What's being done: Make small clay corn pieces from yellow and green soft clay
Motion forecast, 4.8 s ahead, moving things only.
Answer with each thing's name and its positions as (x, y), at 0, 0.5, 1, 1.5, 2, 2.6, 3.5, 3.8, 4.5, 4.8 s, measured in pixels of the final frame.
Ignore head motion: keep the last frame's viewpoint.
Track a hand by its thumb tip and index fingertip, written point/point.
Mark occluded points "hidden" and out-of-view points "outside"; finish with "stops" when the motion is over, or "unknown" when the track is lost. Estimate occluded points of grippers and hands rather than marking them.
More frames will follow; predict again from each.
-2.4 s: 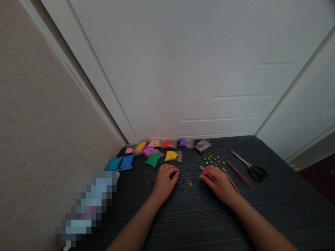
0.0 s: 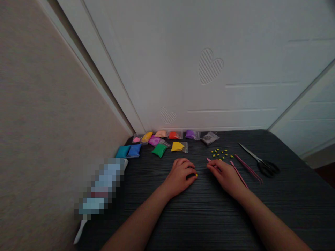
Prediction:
small yellow clay piece: (196, 175) (196, 174) (193, 170) stops
left hand: (197, 178)/(199, 175) (197, 177)/(199, 173) (193, 172)/(195, 168) unknown
right hand: (210, 167)/(207, 168) (209, 167)/(212, 170) (208, 170)/(210, 171) (207, 172)/(205, 170) (207, 173)/(206, 172) (208, 172)/(207, 171) (208, 172)/(208, 173) (208, 171)/(206, 172) (209, 169)/(207, 170) (208, 169)/(212, 174)

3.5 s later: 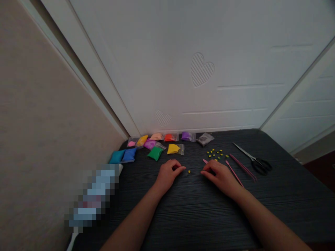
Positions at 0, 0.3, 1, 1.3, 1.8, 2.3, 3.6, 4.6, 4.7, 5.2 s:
left hand: (184, 168)/(182, 170) (185, 168)/(182, 170) (185, 167)/(182, 171) (184, 166)/(180, 172) (180, 163)/(182, 161) (179, 163)/(181, 157) (186, 171)/(186, 165) (186, 170)/(186, 171) stops
right hand: (204, 173)/(204, 174) (205, 172)/(203, 173) (206, 170)/(203, 172) (205, 170)/(208, 175) (206, 170)/(207, 174) (207, 171)/(202, 167) (204, 176)/(201, 171) (204, 181)/(199, 178) (204, 180)/(199, 176) (203, 183)/(198, 180)

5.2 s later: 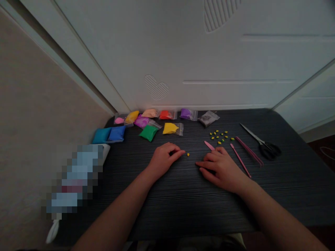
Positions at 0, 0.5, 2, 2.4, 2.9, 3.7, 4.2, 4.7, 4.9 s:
left hand: (184, 152)/(181, 155) (183, 151)/(181, 155) (183, 152)/(180, 153) (182, 152)/(180, 154) (180, 154)/(184, 153) (180, 155)/(178, 152) (187, 161)/(186, 159) (183, 153)/(183, 151) (187, 158)/(188, 156)
right hand: (204, 169)/(197, 164) (203, 170)/(196, 161) (202, 183)/(197, 163) (200, 181)/(195, 161) (201, 170)/(198, 153) (195, 161)/(190, 157) (195, 167)/(190, 163) (198, 159)/(196, 156) (204, 149)/(202, 147)

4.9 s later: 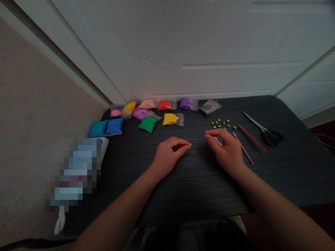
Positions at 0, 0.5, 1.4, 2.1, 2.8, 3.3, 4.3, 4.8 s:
tiny green clay bit: (194, 146) (196, 144) (191, 149) hidden hidden hidden (214, 143) hidden
left hand: (190, 147)/(191, 146) (189, 148)/(190, 147) (190, 149)/(191, 151) (189, 155)/(191, 156) (187, 152)/(187, 153) (178, 144)/(182, 139) stops
right hand: (207, 138)/(205, 136) (201, 149)/(197, 146) (196, 154)/(191, 149) (206, 145)/(203, 140) (204, 144)/(204, 142) (206, 142)/(203, 140) (215, 144)/(212, 136) (228, 142)/(223, 140)

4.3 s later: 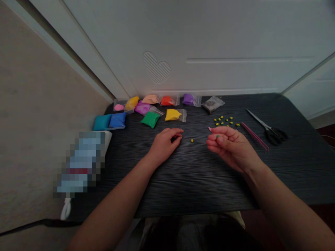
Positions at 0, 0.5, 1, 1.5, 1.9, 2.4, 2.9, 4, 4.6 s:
tiny green clay bit: (217, 138) hidden hidden hidden (214, 140) (204, 148) (196, 154) hidden hidden
right hand: (217, 139)/(215, 131) (231, 137)/(226, 135) (228, 139)/(227, 136) (219, 135)/(219, 140) (214, 138)/(214, 140) (213, 138)/(212, 140) (199, 155)/(201, 154) (207, 165)/(202, 153) (207, 165)/(202, 155)

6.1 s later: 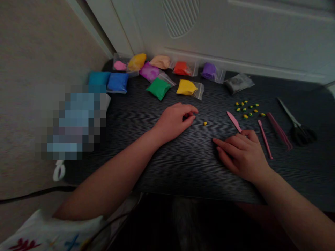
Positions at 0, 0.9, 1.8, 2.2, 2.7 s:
left hand: (193, 117)/(198, 114) (195, 120)/(196, 119) (199, 124)/(197, 119) (211, 135)/(212, 130) outside
right hand: (219, 151)/(213, 140) (219, 148)/(213, 138) (218, 143)/(217, 140) (220, 144)/(218, 140) (221, 145)/(218, 142)

